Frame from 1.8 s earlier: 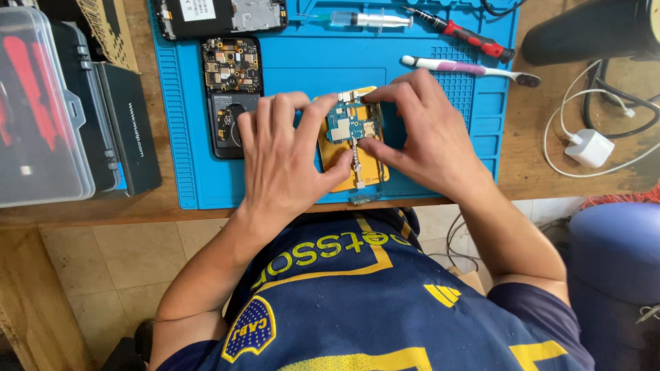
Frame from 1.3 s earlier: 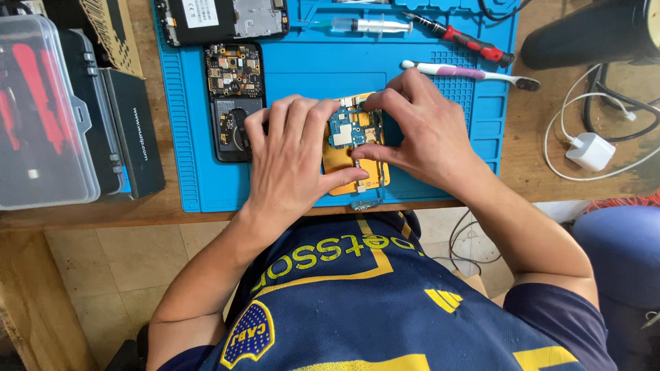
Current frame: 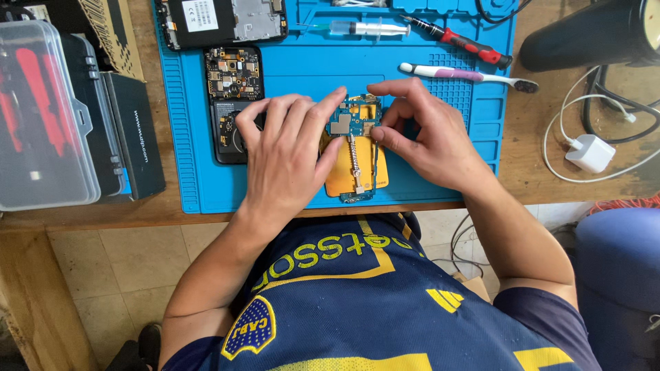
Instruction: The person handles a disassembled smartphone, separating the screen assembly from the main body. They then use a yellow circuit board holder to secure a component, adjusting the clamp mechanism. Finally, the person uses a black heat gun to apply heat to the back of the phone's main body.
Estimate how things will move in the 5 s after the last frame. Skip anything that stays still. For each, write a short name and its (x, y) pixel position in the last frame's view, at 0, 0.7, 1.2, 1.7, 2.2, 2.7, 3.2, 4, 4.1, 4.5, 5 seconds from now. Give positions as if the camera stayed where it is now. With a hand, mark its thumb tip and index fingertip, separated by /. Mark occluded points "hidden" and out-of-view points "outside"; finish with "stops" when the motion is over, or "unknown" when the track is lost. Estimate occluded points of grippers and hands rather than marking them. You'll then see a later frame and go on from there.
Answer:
blue circuit board: (354, 120) (358, 119) (355, 120) (356, 118) (355, 118) (349, 117) (289, 157) outside outside outside outside
left hand: (341, 138)/(341, 94) (336, 133)/(346, 94) (344, 141)/(340, 102) (344, 149)/(344, 94) (343, 140)/(341, 92) (336, 133)/(322, 99) (311, 197)/(246, 108) (19, 142)/outside (2, 143)/outside outside unknown
right hand: (372, 135)/(373, 96) (371, 140)/(370, 87) (368, 156)/(373, 91) (376, 146)/(374, 93) (365, 162)/(379, 93) (377, 154)/(379, 93) (340, 202)/(333, 182) (336, 167)/(339, 135) (337, 166)/(340, 134) (360, 156)/(361, 117) (456, 2)/outside

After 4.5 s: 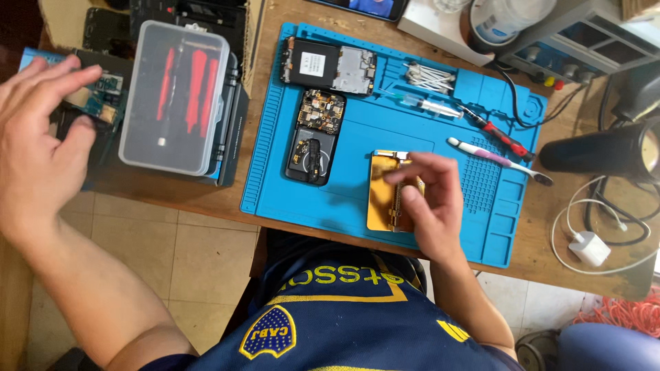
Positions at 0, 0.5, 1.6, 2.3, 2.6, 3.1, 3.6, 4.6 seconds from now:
blue circuit board: (95, 99) (105, 87) stops
black open phone body: (316, 137) (316, 137) (318, 151) stops
black phone motherboard: (322, 111) (322, 111) (327, 129) stops
right hand: (411, 191)/(417, 161) (518, 95)/(454, 57) (353, 149)/(359, 133) (413, 160)/(423, 147) (423, 194)/(433, 189) (407, 179)/(413, 159) (422, 191)/(428, 166) (417, 195)/(424, 176)

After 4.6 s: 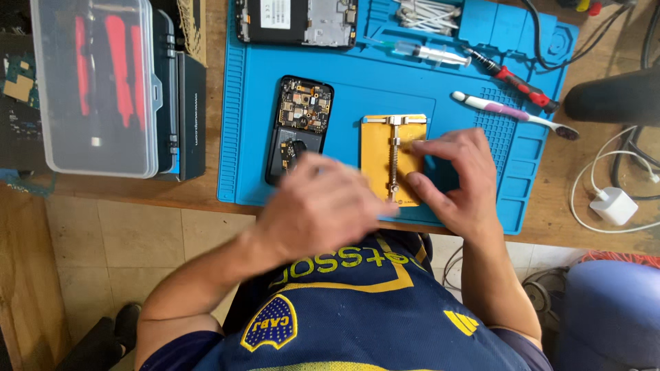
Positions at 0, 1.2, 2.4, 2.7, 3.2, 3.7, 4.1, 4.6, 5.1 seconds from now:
black open phone body: (300, 131) (300, 131) (300, 131) (300, 131) (300, 131) (304, 140) (299, 119) (292, 117) (292, 117)
black phone motherboard: (305, 105) (305, 105) (314, 112) (309, 82) (310, 111) (311, 111) (305, 90) (299, 86) (299, 86)
left hand: (381, 219)/(391, 205) (318, 136)/(318, 72) (322, 134)/(324, 73) (331, 115)/(300, 39) (314, 131)/(322, 69) (322, 215)/(314, 119) (316, 187)/(300, 120) (405, 264)/(431, 214) (408, 210)/(409, 172)
right hand: (412, 174)/(420, 151) (409, 165)/(410, 152) (408, 163)/(409, 151) (410, 162)/(411, 151) (408, 163)/(410, 150) (408, 162)/(409, 149) (408, 161)/(411, 150) (434, 176)/(490, 117) (430, 180)/(513, 119)

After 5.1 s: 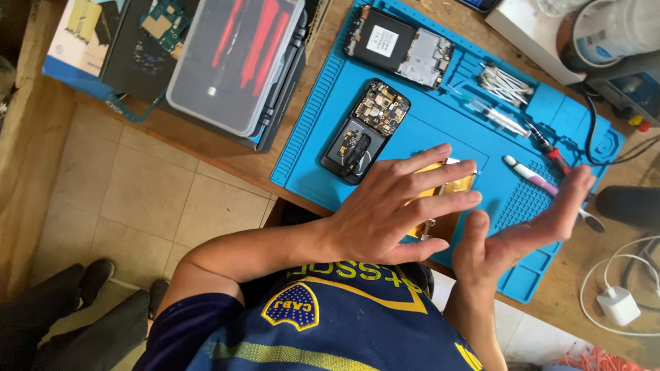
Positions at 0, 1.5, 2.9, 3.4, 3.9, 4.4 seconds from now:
left hand: (450, 242)/(473, 206) (450, 238)/(480, 220) (431, 258)/(437, 236) (437, 265)/(434, 254) (439, 255)/(432, 245) (442, 256)/(426, 246)
right hand: (486, 219)/(578, 190) (476, 201)/(525, 172) (447, 201)/(446, 184) (439, 217)/(455, 181) (423, 231)/(441, 192) (410, 240)/(435, 203)

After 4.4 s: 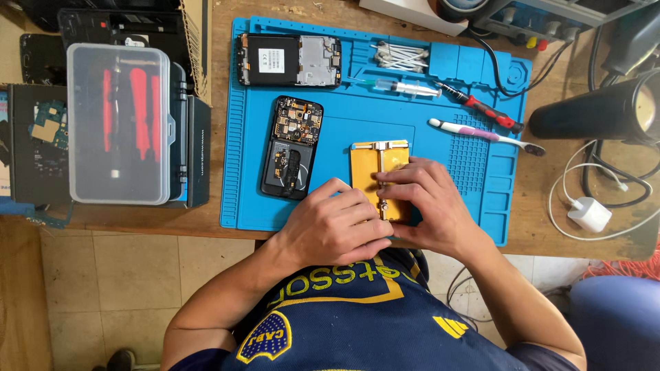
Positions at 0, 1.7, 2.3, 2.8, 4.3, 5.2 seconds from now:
yellow circuit board holder: (379, 181) (379, 181) (379, 181) (382, 187) (321, 89) (273, 57)
cracked phone screen assembly: (289, 61) hidden (298, 87) (247, 182) (226, 165) (239, 168)
right hand: (370, 233)/(375, 192) (410, 213)/(413, 202) (388, 237)/(396, 200) (362, 191)/(405, 140) (367, 83)/(367, 63) (303, 111)/(314, 37)

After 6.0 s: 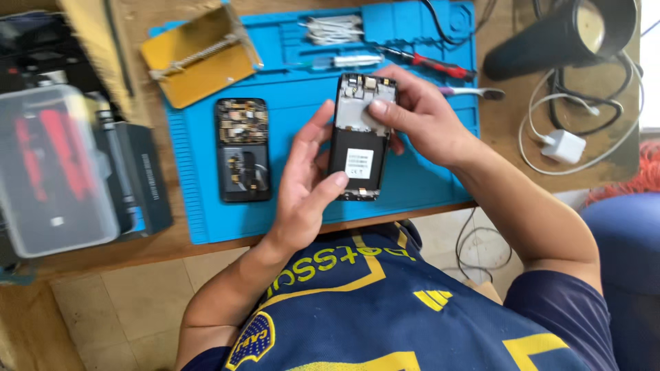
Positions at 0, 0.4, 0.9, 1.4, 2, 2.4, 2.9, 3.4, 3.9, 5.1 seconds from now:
cracked phone screen assembly: (360, 137) (370, 137) (362, 154) (359, 160) stops
tall black tumbler: (547, 41) (547, 41) (547, 41) (547, 41) (556, 47) (588, 175) (633, 201) (630, 195) (624, 187) (521, 66)
left hand: (345, 177)/(328, 111) (359, 179)/(337, 117) (356, 192)/(354, 169) (383, 207)/(388, 202) (376, 213)/(380, 212) (379, 212)/(382, 210) (381, 214)/(384, 211) (380, 217)/(382, 211) (381, 216)/(384, 212) (374, 213)/(385, 212)
right hand: (372, 114)/(364, 103) (402, 110)/(381, 87) (379, 135)/(376, 108) (469, 131)/(477, 117) (521, 69)/(611, 24) (594, 179)/outside outside outside outside (533, 52)/(577, 40)

